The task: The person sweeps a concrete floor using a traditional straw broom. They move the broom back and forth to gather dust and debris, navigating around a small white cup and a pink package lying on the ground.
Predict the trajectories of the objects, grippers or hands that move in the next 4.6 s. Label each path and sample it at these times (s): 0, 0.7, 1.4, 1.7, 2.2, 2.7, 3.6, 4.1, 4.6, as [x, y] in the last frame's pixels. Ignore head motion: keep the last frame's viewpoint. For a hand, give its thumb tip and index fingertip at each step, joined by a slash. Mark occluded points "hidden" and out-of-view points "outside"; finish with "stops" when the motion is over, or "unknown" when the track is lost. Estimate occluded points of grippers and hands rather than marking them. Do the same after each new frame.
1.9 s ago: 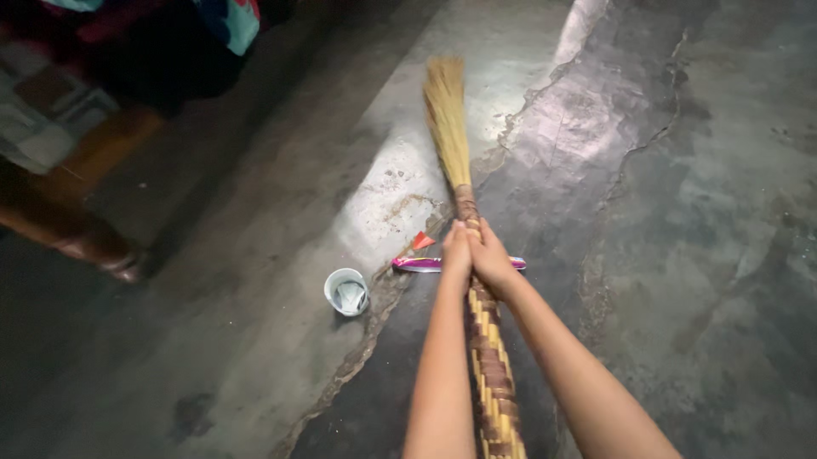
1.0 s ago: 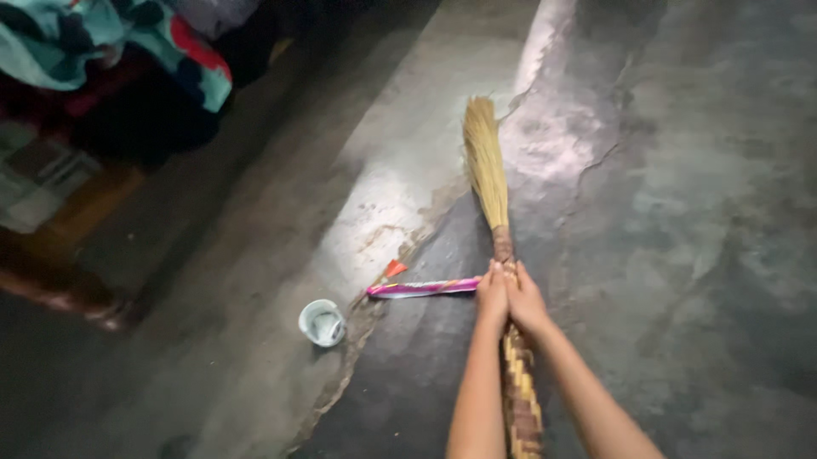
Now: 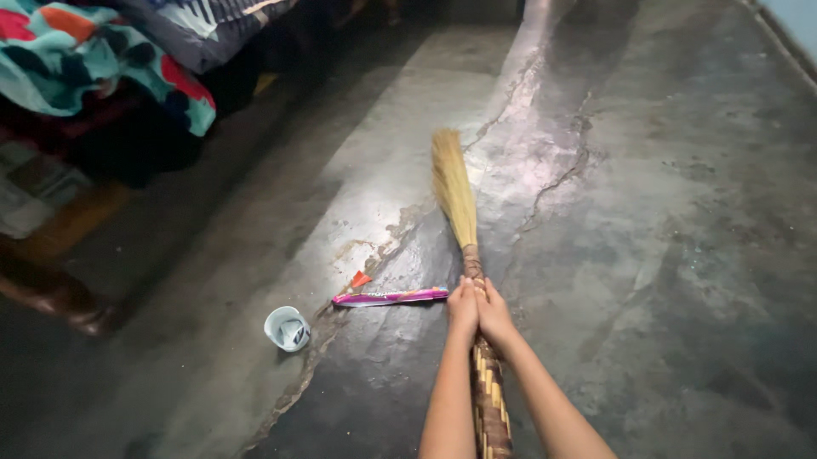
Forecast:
straw broom with woven handle: [474, 266] [496, 260] [334, 263] [342, 276] [383, 269] [390, 272] [412, 270] [419, 271] [432, 264]
left hand: [468, 278]/[472, 281] [488, 277]/[486, 271] [333, 281]/[345, 262] [342, 291]/[350, 278] [381, 284]/[385, 276] [390, 289]/[389, 284] [411, 285]/[408, 284] [415, 288]/[417, 281] [426, 282]/[426, 275]
right hand: [477, 289]/[484, 278] [496, 289]/[509, 273] [349, 284]/[347, 258] [352, 295]/[354, 272] [387, 288]/[396, 268] [395, 291]/[400, 272] [413, 288]/[424, 277] [421, 295]/[433, 279] [431, 288]/[445, 271]

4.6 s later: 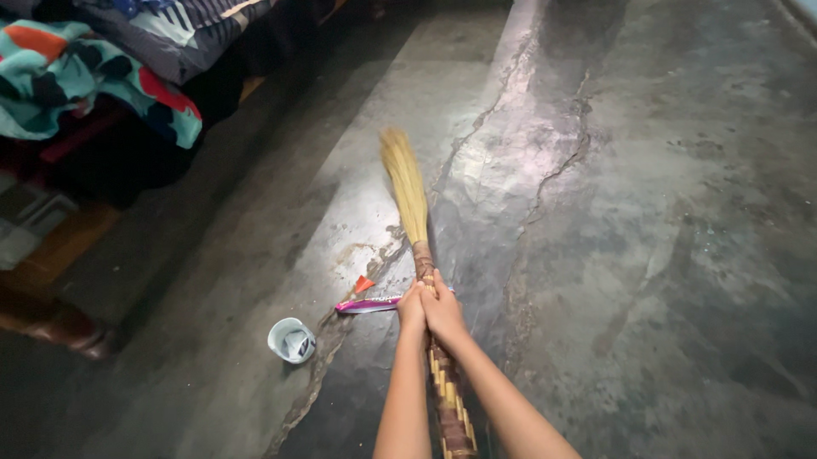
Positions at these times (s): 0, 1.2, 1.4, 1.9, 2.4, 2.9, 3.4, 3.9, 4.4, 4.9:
straw broom with woven handle: [424, 264] [403, 271] [409, 270] [447, 263] [428, 271] [460, 268] [449, 270] [477, 273] [477, 282] [510, 302]
left hand: [421, 282]/[420, 275] [405, 288]/[404, 283] [411, 288]/[409, 286] [448, 282]/[443, 278] [429, 292]/[425, 288] [456, 285]/[460, 282] [447, 290]/[442, 285] [470, 292]/[467, 285] [472, 306]/[469, 298] [506, 323]/[505, 319]
right hand: [424, 290]/[438, 271] [408, 293]/[418, 274] [416, 293]/[424, 276] [453, 285]/[463, 270] [436, 297]/[443, 277] [462, 292]/[476, 275] [456, 295]/[464, 273] [480, 298]/[492, 282] [485, 314]/[494, 294] [515, 330]/[524, 316]

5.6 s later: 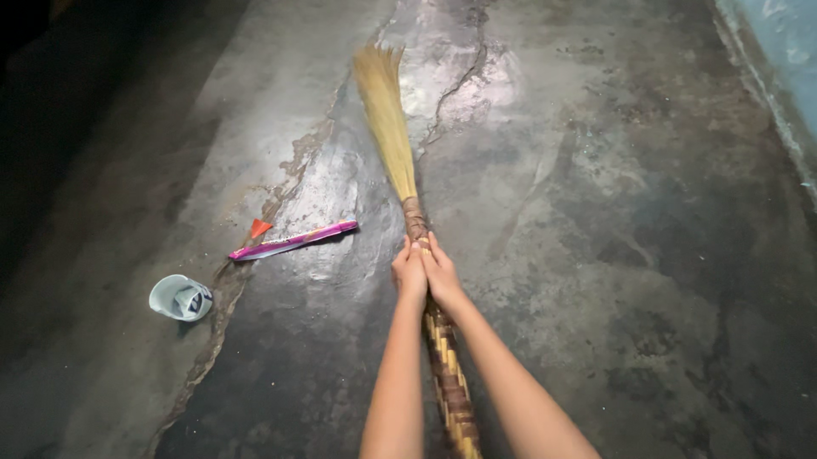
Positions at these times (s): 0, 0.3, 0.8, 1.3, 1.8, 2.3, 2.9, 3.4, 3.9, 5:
straw broom with woven handle: [416, 222] [440, 221] [424, 216] [453, 222] [451, 214] [471, 220] [478, 216] [490, 220] [496, 217] [514, 224]
left hand: [415, 246]/[409, 240] [436, 246]/[430, 238] [420, 243]/[413, 233] [449, 244]/[443, 236] [442, 239]/[437, 228] [465, 241]/[459, 235] [468, 238]/[463, 228] [481, 240]/[478, 234] [481, 239]/[481, 232] [503, 242]/[498, 239]
right hand: [423, 250]/[429, 234] [445, 251]/[453, 235] [428, 250]/[438, 231] [453, 254]/[464, 238] [448, 246]/[463, 228] [470, 254]/[481, 238] [474, 246]/[488, 229] [485, 250]/[499, 237] [482, 249]/[501, 235] [506, 251]/[521, 239]

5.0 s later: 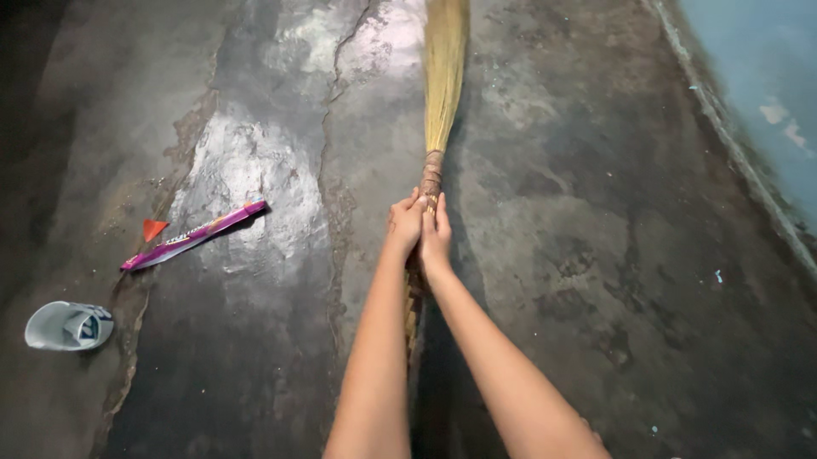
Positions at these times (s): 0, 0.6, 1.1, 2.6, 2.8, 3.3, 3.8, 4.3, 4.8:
straw broom with woven handle: [431, 179] [421, 175] [445, 179] [466, 173] [446, 177] [464, 185] [458, 168] [474, 176] [484, 169]
left hand: [423, 199]/[419, 196] [409, 195]/[410, 187] [433, 198]/[427, 188] [446, 194]/[449, 183] [430, 199]/[432, 189] [445, 200]/[447, 194] [438, 190]/[444, 185] [459, 192]/[453, 185] [463, 187]/[461, 184]
right hand: [427, 208]/[441, 193] [413, 210]/[432, 195] [437, 208]/[451, 198] [444, 205]/[470, 193] [434, 209]/[456, 190] [446, 211]/[470, 201] [440, 203]/[464, 189] [463, 199]/[468, 190] [466, 198]/[479, 182]

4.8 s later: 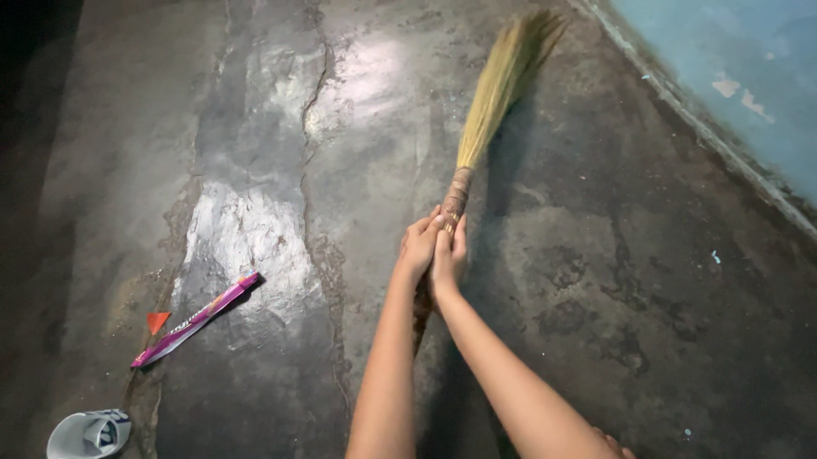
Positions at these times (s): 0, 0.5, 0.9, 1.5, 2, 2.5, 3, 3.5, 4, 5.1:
straw broom with woven handle: [456, 196] [464, 187] [473, 201] [456, 188] [476, 199] [483, 213] [482, 202] [488, 217] [476, 199] [478, 204]
left hand: [440, 217]/[439, 214] [450, 212]/[448, 198] [456, 228]/[454, 213] [443, 214]/[439, 199] [462, 223]/[458, 209] [468, 238]/[464, 223] [474, 228]/[468, 213] [473, 236]/[471, 222] [466, 224]/[461, 209] [466, 229]/[462, 214]
right hand: [444, 228]/[454, 209] [460, 212]/[463, 199] [466, 230]/[473, 221] [452, 217]/[452, 203] [471, 227]/[474, 213] [478, 239]/[482, 226] [482, 227]/[481, 217] [480, 241]/[477, 229] [475, 222]/[469, 212] [475, 229]/[471, 219]

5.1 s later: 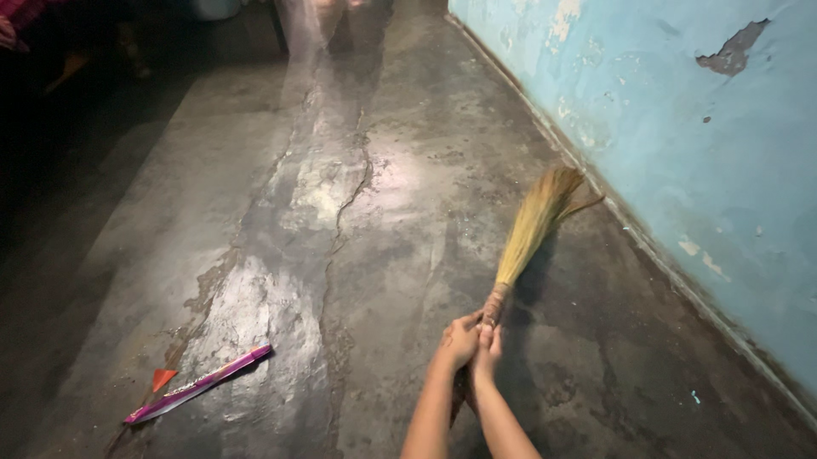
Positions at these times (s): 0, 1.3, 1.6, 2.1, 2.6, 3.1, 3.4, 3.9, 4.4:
straw broom with woven handle: [494, 305] [454, 272] [446, 276] [484, 283] [503, 297] [490, 297] [498, 307] [497, 315] [487, 311]
left hand: [482, 325]/[479, 312] [448, 297]/[443, 284] [446, 299]/[438, 289] [474, 302]/[470, 291] [483, 315]/[491, 302] [475, 314]/[477, 302] [481, 321]/[483, 309] [474, 328]/[483, 314] [468, 324]/[472, 312]
right hand: [489, 327]/[486, 318] [457, 299]/[460, 288] [452, 298]/[456, 289] [485, 302]/[489, 295] [487, 319]/[497, 316] [483, 314]/[480, 311] [487, 324]/[486, 325] [481, 328]/[476, 327] [472, 325]/[462, 328]

